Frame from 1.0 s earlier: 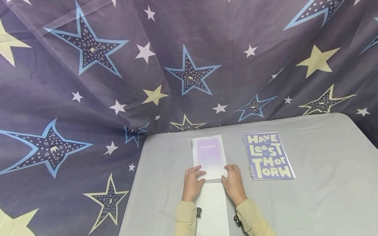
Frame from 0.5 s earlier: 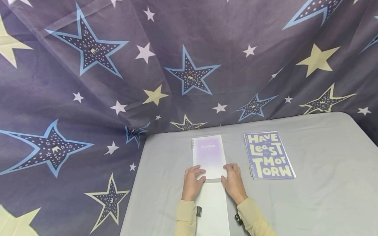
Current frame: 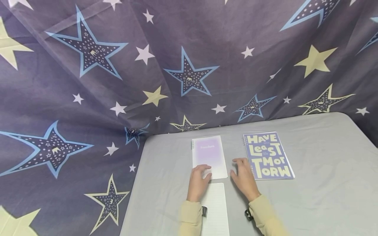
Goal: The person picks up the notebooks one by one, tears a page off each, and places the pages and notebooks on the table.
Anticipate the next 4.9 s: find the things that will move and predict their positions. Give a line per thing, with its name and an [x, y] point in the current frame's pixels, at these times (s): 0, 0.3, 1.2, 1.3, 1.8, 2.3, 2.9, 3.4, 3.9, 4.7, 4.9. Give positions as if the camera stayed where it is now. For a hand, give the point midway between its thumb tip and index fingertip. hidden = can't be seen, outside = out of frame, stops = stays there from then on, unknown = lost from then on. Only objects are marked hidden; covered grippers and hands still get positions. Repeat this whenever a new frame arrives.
left hand: [206, 170] [218, 170] [249, 176] [250, 175] [254, 174] [253, 172] [253, 171] [253, 169] [253, 170] [255, 169] [256, 169]
right hand: [227, 165] [239, 163] [275, 171] [276, 171] [277, 172] [281, 170] [284, 167] [283, 166] [282, 163] [279, 157] [276, 157]

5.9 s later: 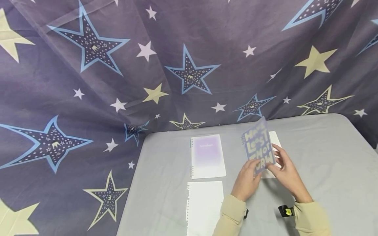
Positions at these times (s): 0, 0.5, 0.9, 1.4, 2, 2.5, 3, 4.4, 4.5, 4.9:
blue spiral notebook with large lettering: [261, 151] [258, 152] [256, 153] [253, 152] [250, 154] [248, 155] stops
left hand: [254, 165] [250, 161] [242, 155] [232, 151] [221, 153] [215, 157] [212, 163] [241, 169] [243, 170] [245, 173]
right hand: [263, 154] [251, 156] [244, 160] [238, 165] [235, 171] [233, 175] [233, 180] [245, 154] [245, 152] [249, 146]

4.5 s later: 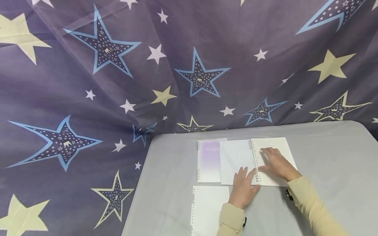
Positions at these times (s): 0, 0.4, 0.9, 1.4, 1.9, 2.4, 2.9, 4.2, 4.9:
lined notebook page: [276, 160] [276, 160] [276, 160] [275, 162] [276, 162] [277, 163] [274, 163] [272, 165] [271, 171]
right hand: [254, 157] [257, 151] [265, 146] [267, 146] [272, 144] [270, 152] [265, 161] [259, 172] [261, 179]

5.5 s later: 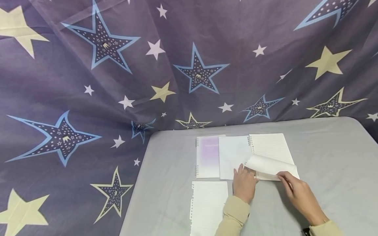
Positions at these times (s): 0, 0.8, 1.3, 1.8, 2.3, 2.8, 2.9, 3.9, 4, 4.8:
lined notebook page: [272, 167] [277, 179] [278, 184] [281, 190] [283, 196] [286, 198] [287, 198] [302, 207] [302, 206] [297, 201]
left hand: [252, 171] [247, 169] [247, 169] [247, 168] [248, 169] [249, 170] [248, 170] [252, 176] [255, 180] [268, 194]
right hand: [272, 175] [293, 195] [287, 203] unknown

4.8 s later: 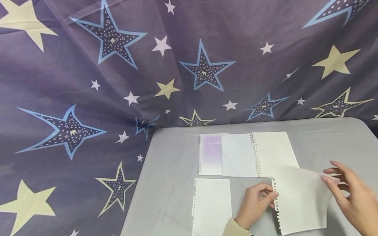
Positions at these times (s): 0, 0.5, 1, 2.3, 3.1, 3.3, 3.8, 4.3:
lined notebook page: [302, 200] [297, 205] [293, 209] stops
left hand: [272, 192] [268, 199] [267, 204] [255, 189] [228, 164] [224, 163] [220, 163] [219, 163]
right hand: [320, 168] [309, 183] [303, 191] [291, 180] [252, 170] [249, 171] stops

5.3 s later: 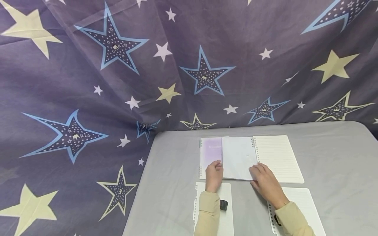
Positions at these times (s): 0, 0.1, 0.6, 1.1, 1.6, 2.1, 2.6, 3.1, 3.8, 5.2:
blue spiral notebook with large lettering: [257, 158] [257, 158] [256, 158] [257, 158] [258, 158] [260, 158] [262, 157] [265, 156] [270, 155] [276, 156]
left hand: [216, 163] [216, 163] [216, 163] [218, 162] [222, 159] [227, 156] [235, 157] [245, 159] [256, 166] [265, 174]
right hand: [244, 174] [242, 174] [230, 173] [230, 171] [231, 169] [234, 167] [240, 166] [247, 163] [261, 163] [287, 170]

